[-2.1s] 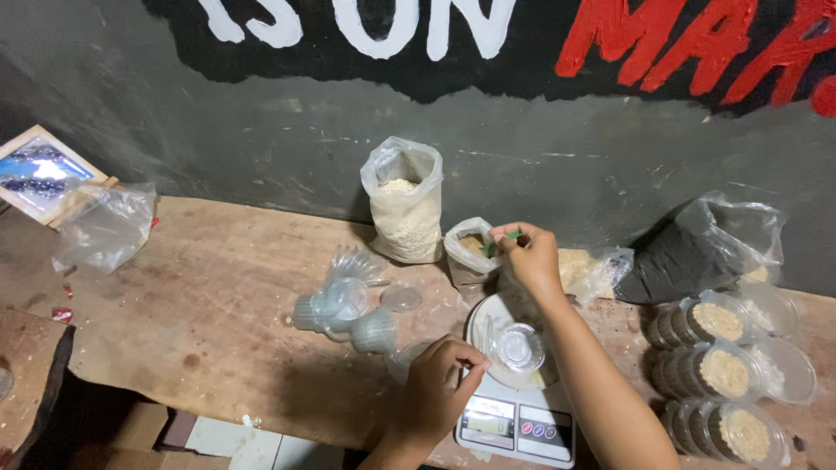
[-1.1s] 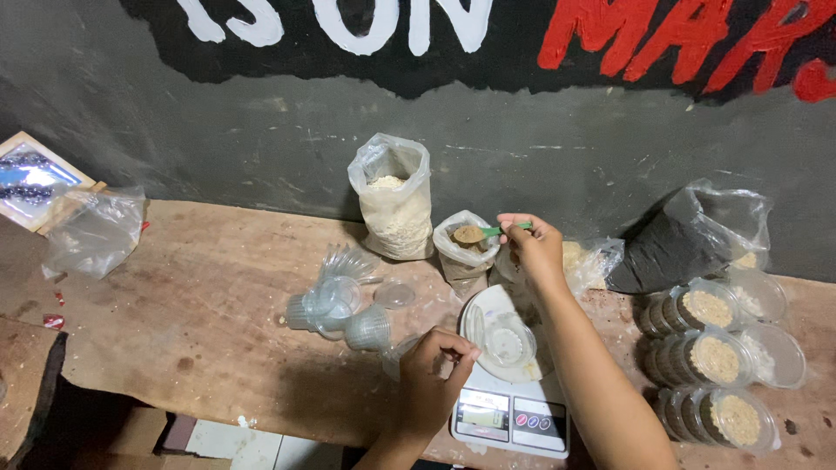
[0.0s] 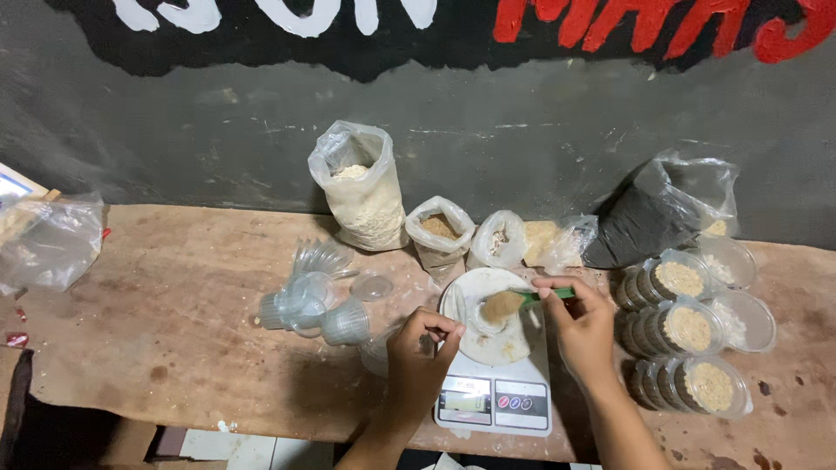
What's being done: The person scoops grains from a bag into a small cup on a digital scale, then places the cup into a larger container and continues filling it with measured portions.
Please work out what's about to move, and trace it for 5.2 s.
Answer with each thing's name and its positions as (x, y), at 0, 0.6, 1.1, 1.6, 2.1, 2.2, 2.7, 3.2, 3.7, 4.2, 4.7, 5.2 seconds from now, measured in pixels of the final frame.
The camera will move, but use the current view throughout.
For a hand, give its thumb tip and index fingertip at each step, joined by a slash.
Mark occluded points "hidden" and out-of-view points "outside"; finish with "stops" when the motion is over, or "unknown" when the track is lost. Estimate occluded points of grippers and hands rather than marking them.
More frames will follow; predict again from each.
green plastic spoon: (529, 298) (510, 310) (524, 252) (449, 228) (461, 222) (462, 219) (484, 216) (534, 297) (519, 313) (507, 235) (447, 226) (458, 221)
left hand: (458, 328)/(452, 332) (456, 330)/(449, 331) (376, 346)/(386, 347) (357, 346)/(358, 337) (354, 347)/(358, 336) (353, 346)/(359, 338) (355, 347)/(358, 338) (356, 348)/(359, 344) (359, 348)/(360, 343) (359, 348)/(361, 341) stops
right hand: (543, 292)/(537, 283) (531, 322)/(517, 307) (542, 251)/(531, 245) (456, 220)/(445, 221) (468, 212)/(462, 210) (473, 210)/(464, 209) (497, 209)/(490, 205) (549, 290)/(543, 285) (531, 321)/(521, 308) (523, 228)/(513, 225) (450, 218)/(440, 216) (461, 210)/(455, 210)

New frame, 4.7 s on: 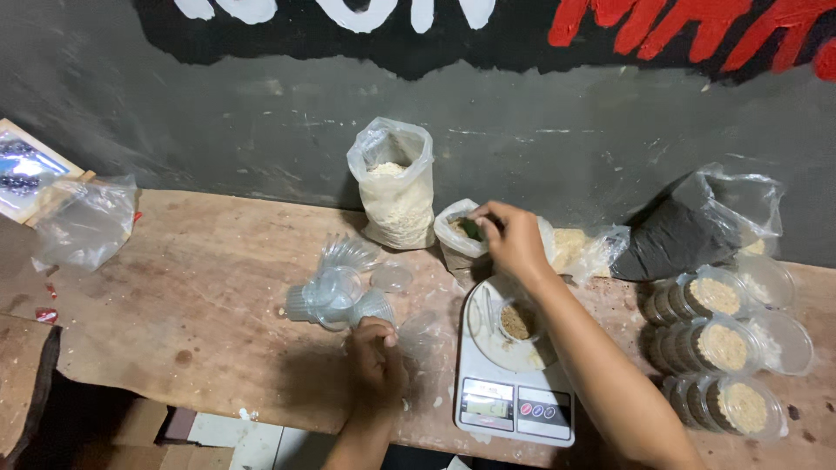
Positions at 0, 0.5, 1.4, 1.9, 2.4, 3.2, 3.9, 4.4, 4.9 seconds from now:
green plastic spoon: (475, 230) (486, 225) (505, 218) (558, 269) (555, 315) (550, 329) (590, 315) (603, 331) (539, 261)
right hand: (479, 222)/(469, 219) (490, 214)/(484, 214) (518, 213)/(513, 208) (570, 264)/(563, 259) (570, 312)/(563, 303) (566, 339)/(555, 329) (606, 329)/(598, 320) (631, 343)/(615, 337) (555, 261)/(547, 251)

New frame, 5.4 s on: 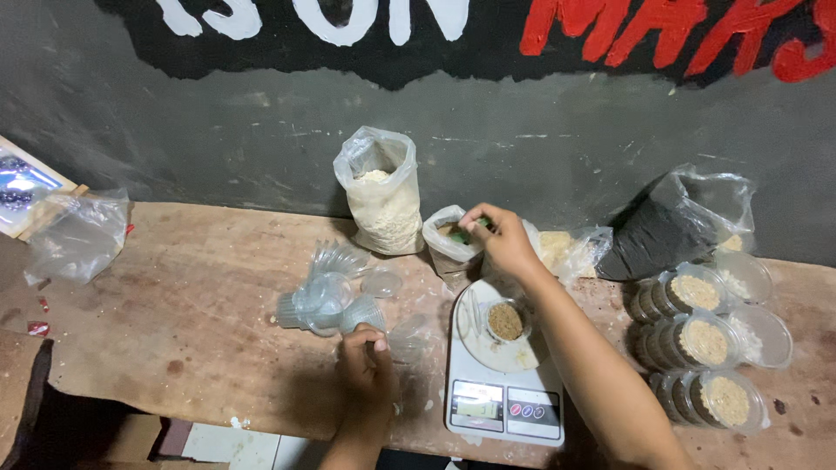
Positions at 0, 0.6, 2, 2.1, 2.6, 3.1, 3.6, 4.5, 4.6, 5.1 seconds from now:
green plastic spoon: (469, 231) (479, 222) (536, 310) (547, 306) (526, 317) (566, 314) (554, 322) (567, 312) (561, 307) (464, 233)
right hand: (471, 226)/(462, 226) (485, 213)/(477, 213) (554, 324)/(541, 318) (563, 320)/(552, 315) (543, 320)/(529, 313) (587, 317)/(575, 311) (570, 324)/(558, 316) (585, 305)/(584, 297) (586, 298)/(578, 291) (466, 225)/(464, 230)

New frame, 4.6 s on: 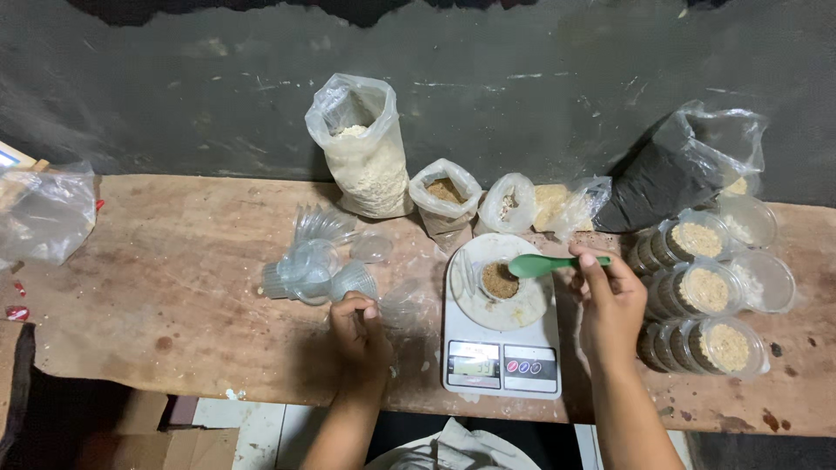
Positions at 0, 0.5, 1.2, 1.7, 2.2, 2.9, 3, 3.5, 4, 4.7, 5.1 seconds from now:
green plastic spoon: (558, 264) (454, 191) (499, 171) (539, 266) (544, 273) (528, 287) (535, 286) (546, 275) (586, 277) (531, 279) (534, 280)
right hand: (584, 252)/(575, 246) (455, 182)/(454, 187) (524, 164)/(508, 157) (557, 265)/(546, 258) (565, 288)/(552, 285) (540, 306)/(532, 300) (551, 304)/(540, 301) (562, 279)/(553, 272) (617, 283)/(601, 276) (555, 274)/(538, 273) (556, 273)/(539, 276)

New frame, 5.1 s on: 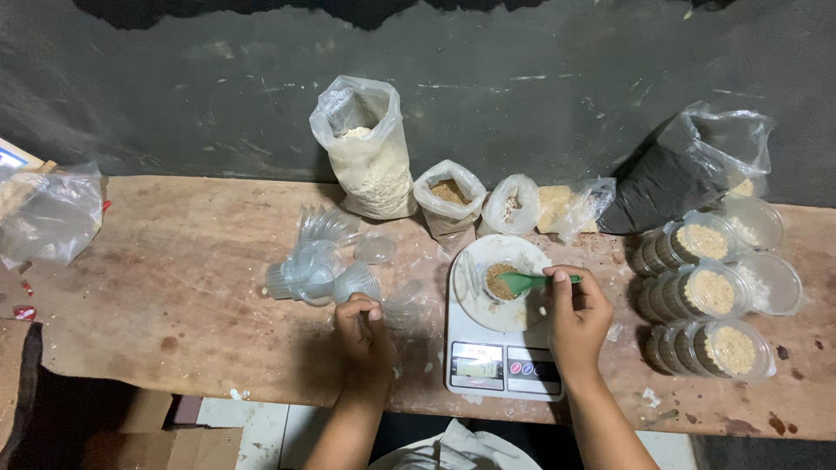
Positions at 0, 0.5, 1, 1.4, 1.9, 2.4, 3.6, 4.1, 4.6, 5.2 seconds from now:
green plastic spoon: (538, 281) (553, 274) (549, 275) (531, 285) (535, 283) (552, 276) (497, 179) (543, 277) (534, 281) (556, 227)
right hand: (561, 273)/(544, 276) (587, 263)/(569, 265) (578, 271)/(562, 268) (561, 283)/(543, 280) (561, 273)/(545, 275) (584, 266)/(569, 265) (509, 180)/(498, 168) (565, 279)/(556, 273) (558, 274)/(544, 276) (584, 219)/(570, 215)

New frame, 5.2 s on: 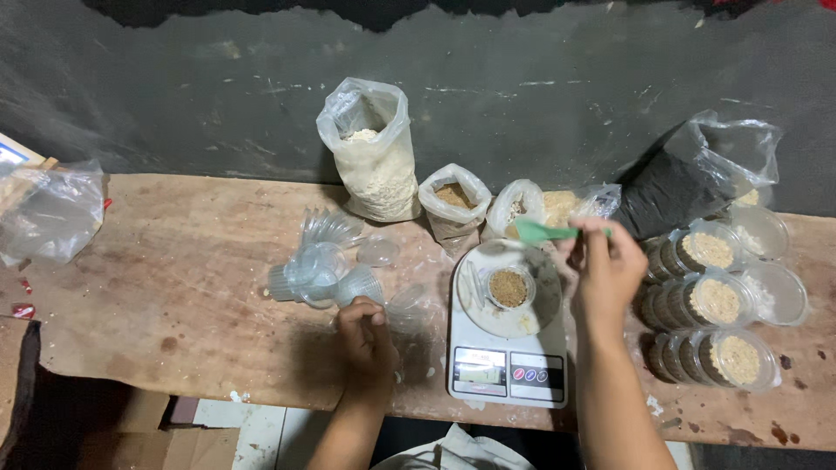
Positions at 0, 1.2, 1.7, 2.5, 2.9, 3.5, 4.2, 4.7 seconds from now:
green plastic spoon: (562, 232) (536, 291) (538, 283) (543, 213) (533, 289) (550, 286) (565, 300) (575, 267)
left hand: (377, 318)/(377, 312) (374, 312)/(379, 311) (373, 320)/(374, 315) (376, 316)/(376, 314) (378, 318)/(379, 315) (378, 318)/(379, 313) (379, 317)/(380, 312) (394, 318)/(397, 316)
right hand: (590, 226)/(575, 221) (561, 279)/(545, 283) (563, 271)/(549, 275) (568, 213)/(557, 208) (556, 283)/(546, 281) (566, 298)/(556, 293) (589, 312)/(577, 306) (602, 278)/(590, 268)

